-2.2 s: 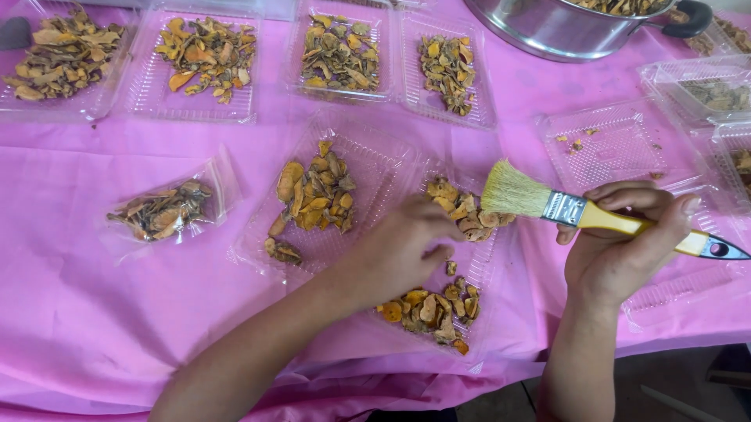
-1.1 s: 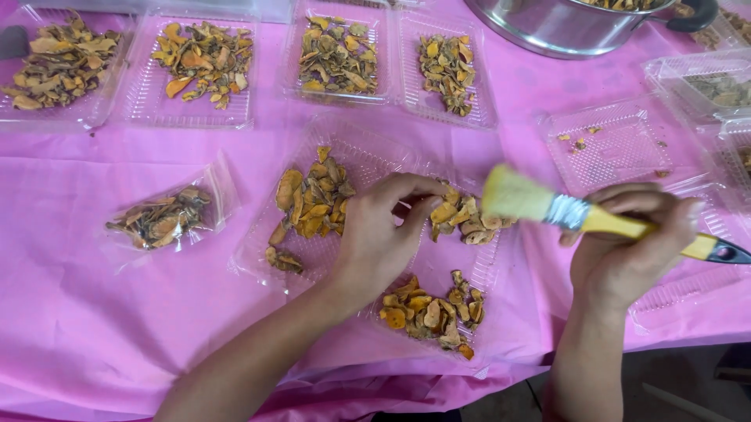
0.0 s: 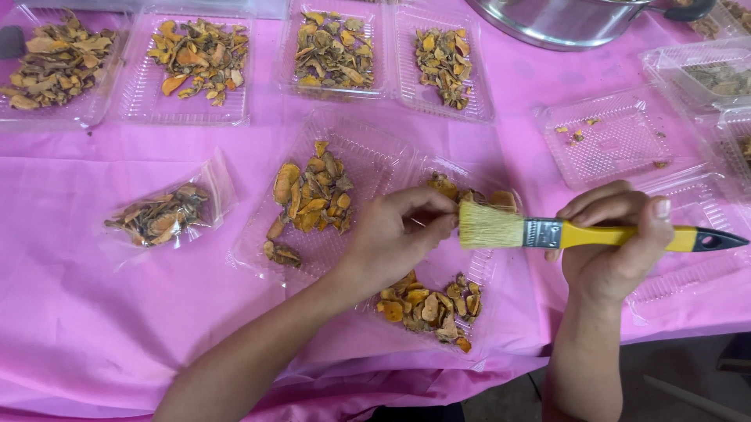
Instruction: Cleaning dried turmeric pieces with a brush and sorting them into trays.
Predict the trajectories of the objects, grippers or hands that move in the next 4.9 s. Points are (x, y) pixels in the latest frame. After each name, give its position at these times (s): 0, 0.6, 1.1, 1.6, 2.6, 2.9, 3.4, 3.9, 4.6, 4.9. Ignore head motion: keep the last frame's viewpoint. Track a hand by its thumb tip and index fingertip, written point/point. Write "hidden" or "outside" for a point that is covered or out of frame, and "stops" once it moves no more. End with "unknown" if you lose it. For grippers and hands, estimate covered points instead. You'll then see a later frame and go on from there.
yellow-handled paintbrush: (581, 234) (577, 218) (578, 238) (592, 224) (567, 233) (596, 213) (594, 219) (592, 220) (578, 235) (579, 219)
dried turmeric piece: (456, 217) (456, 210) (454, 195) hidden hidden hidden hidden hidden hidden hidden
dried turmeric piece: hidden hidden hidden hidden (460, 209) (441, 185) hidden hidden hidden hidden
dried turmeric piece: hidden hidden hidden hidden hidden hidden hidden (464, 221) (454, 209) (455, 208)
left hand: (451, 223)/(461, 221) (454, 215)/(457, 212) (451, 200)/(454, 190) (470, 287)/(473, 291) (456, 215)/(462, 201) (433, 203)/(439, 167) (455, 289)/(477, 282) (458, 230)/(465, 224) (446, 221)/(453, 210) (450, 214)/(451, 200)
right hand: (662, 205)/(584, 228) (663, 203)/(590, 210) (663, 196)/(574, 230) (683, 190)/(595, 217) (647, 201)/(564, 224) (685, 193)/(603, 205) (685, 194)/(600, 210) (684, 201)/(600, 215) (672, 232)/(588, 229) (668, 217)/(591, 210)

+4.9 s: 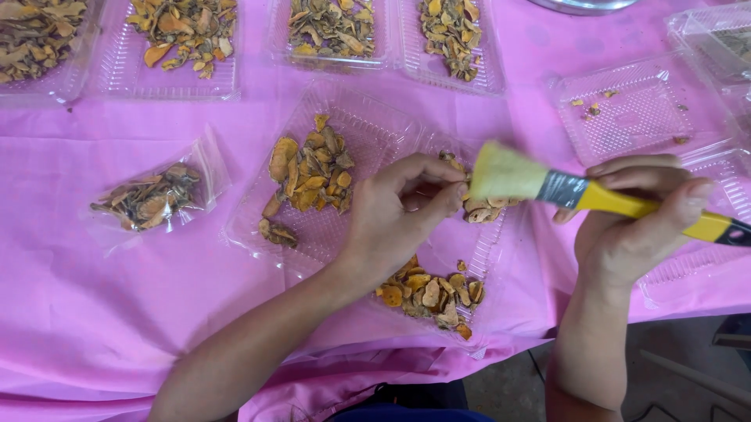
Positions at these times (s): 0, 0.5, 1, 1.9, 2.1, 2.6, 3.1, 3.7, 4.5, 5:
yellow-handled paintbrush: (601, 198) (613, 197) (611, 204) (611, 208) (605, 206) (602, 197) (622, 205) (613, 220) (629, 199) (627, 199)
dried turmeric piece: hidden hidden hidden (474, 236) (471, 197) (466, 191) (466, 183) (463, 181) hidden hidden
left hand: (462, 193)/(463, 178) (456, 194)/(474, 177) (459, 272)/(451, 277) (466, 237)/(478, 239) (466, 206)/(471, 185) (463, 198)/(460, 162) (454, 184)/(464, 170) (454, 185)/(460, 171) (486, 314)/(500, 288) (482, 280)/(481, 283)
right hand: (703, 196)/(613, 188) (725, 198)/(632, 190) (730, 201)/(632, 198) (736, 208)/(634, 205) (714, 196)/(617, 198) (695, 184)/(614, 191) (717, 180)/(626, 196) (673, 175)/(608, 215) (706, 166)/(633, 190) (704, 167)/(634, 191)

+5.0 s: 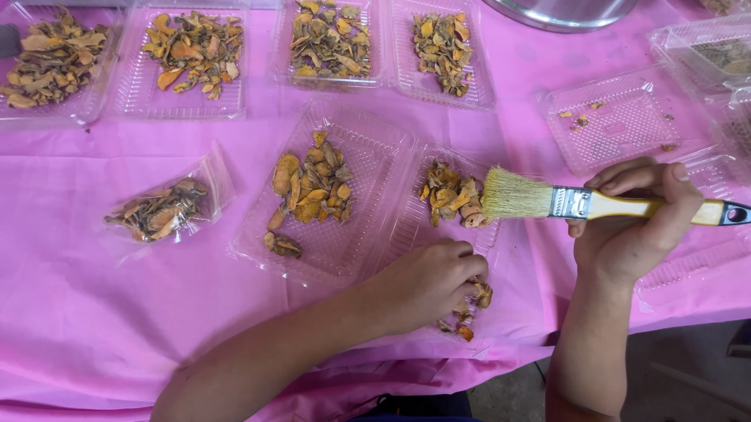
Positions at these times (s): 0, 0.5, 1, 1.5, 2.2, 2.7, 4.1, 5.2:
yellow-handled paintbrush: (606, 205) (605, 207) (604, 207) (590, 222) (582, 216) (576, 223) (607, 194) (597, 197)
dried turmeric piece: hidden (476, 292) (479, 287) (465, 197) (456, 192) (460, 178) hidden hidden
left hand: (473, 287)/(472, 290) (471, 280)/(484, 289) (476, 284)/(484, 284) (458, 209)/(461, 194) (448, 204)/(453, 182) (447, 188)/(450, 173) (486, 284)/(498, 276) (459, 225)/(469, 194)
right hand: (674, 172)/(612, 197) (676, 175)/(613, 197) (677, 175)/(614, 199) (651, 180)/(591, 217) (663, 187)/(584, 209) (640, 180)/(559, 215) (664, 158)/(605, 182) (657, 169)/(595, 185)

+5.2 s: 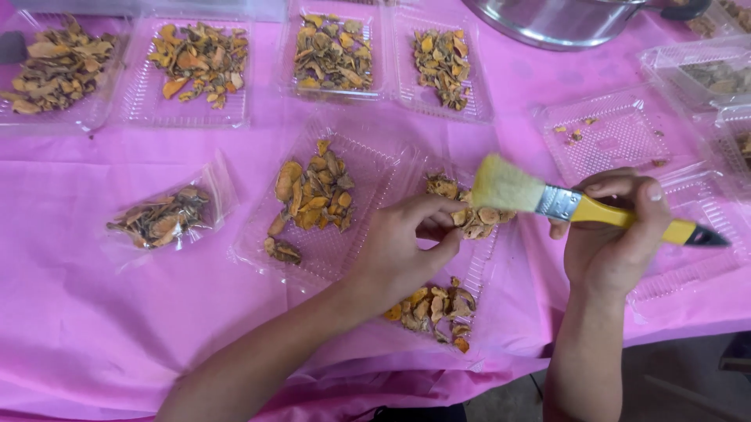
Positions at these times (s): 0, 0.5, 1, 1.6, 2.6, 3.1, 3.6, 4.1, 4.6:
yellow-handled paintbrush: (593, 211) (576, 227) (577, 217) (580, 218) (597, 203) (597, 206) (589, 207) (603, 207) (579, 236)
dried turmeric piece: (460, 218) (455, 198) (452, 199) (458, 207) (468, 201) hidden hidden hidden hidden
dried turmeric piece: hidden hidden hidden hidden hidden hidden hidden (468, 228) (461, 205)
left hand: (459, 236)/(469, 207) (445, 213)/(462, 186) (450, 216)/(456, 203) (454, 214)/(459, 195) (457, 214)/(459, 202) (488, 298)/(497, 283) (477, 298)/(485, 295) (465, 242)/(473, 229) (453, 217)/(461, 202)
right hand: (649, 186)/(591, 200) (633, 190)/(565, 223) (658, 208)/(572, 205) (660, 195)/(569, 210) (681, 183)/(595, 191) (677, 184)/(593, 196) (666, 183)/(588, 199) (683, 190)/(606, 197) (643, 198)/(571, 232)

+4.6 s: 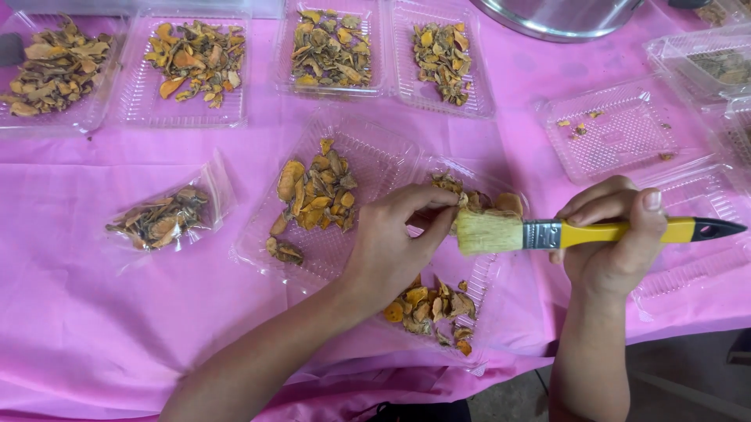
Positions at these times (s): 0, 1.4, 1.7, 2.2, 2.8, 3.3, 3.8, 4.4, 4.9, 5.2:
yellow-handled paintbrush: (583, 233) (606, 200) (602, 202) (597, 209) (570, 240) (569, 230) (570, 225) (619, 221) (617, 222) (609, 223)
left hand: (453, 215)/(461, 199) (451, 215)/(468, 179) (439, 318)/(441, 297) (445, 291)/(446, 300) (440, 207)/(448, 188) (440, 205)/(449, 188) (443, 206)/(446, 196) (448, 208)/(450, 191) (468, 282)/(474, 281) (430, 279)/(458, 294)
right hand: (650, 193)/(575, 229) (693, 181)/(609, 192) (692, 181)/(601, 193) (689, 183)/(598, 202) (640, 215)/(555, 233) (637, 205)/(558, 220) (632, 196)/(562, 216) (705, 182)/(624, 212) (699, 181)/(619, 212) (688, 179)/(610, 214)

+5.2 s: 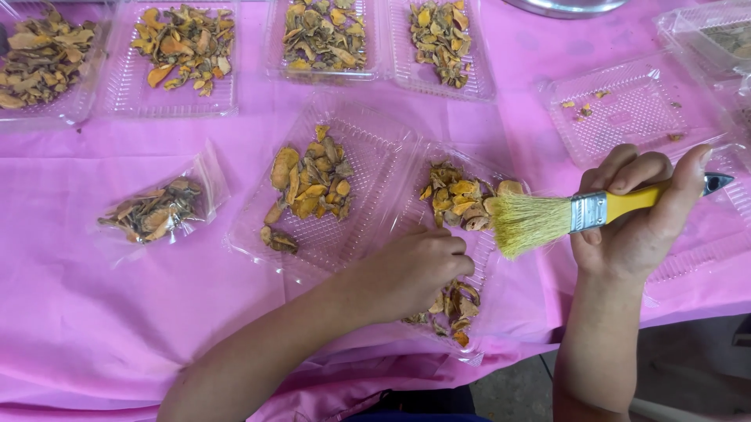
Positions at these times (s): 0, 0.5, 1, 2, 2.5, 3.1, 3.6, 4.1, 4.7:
yellow-handled paintbrush: (615, 205) (591, 203) (577, 193) (623, 225) (629, 202) (620, 203) (612, 203) (610, 206) (576, 223)
dried turmeric piece: hidden (457, 188) (444, 178) (450, 179) hidden hidden hidden hidden hidden
dried turmeric piece: hidden hidden hidden hidden hidden hidden hidden (443, 300) (452, 198)
left hand: (430, 266)/(459, 281) (449, 201)/(455, 178) (441, 190)/(445, 173) (446, 188)/(446, 175) (436, 178)/(440, 155) (454, 229)/(433, 236) (434, 333)/(435, 299) (433, 302)/(442, 311) (438, 222)/(455, 172)
right hand: (699, 156)/(616, 196) (680, 163)/(591, 197) (662, 179)/(578, 183) (742, 209)/(631, 220) outside/(644, 198) (745, 185)/(636, 203) (725, 181)/(631, 206) (730, 181)/(620, 197) (649, 204)/(562, 221)

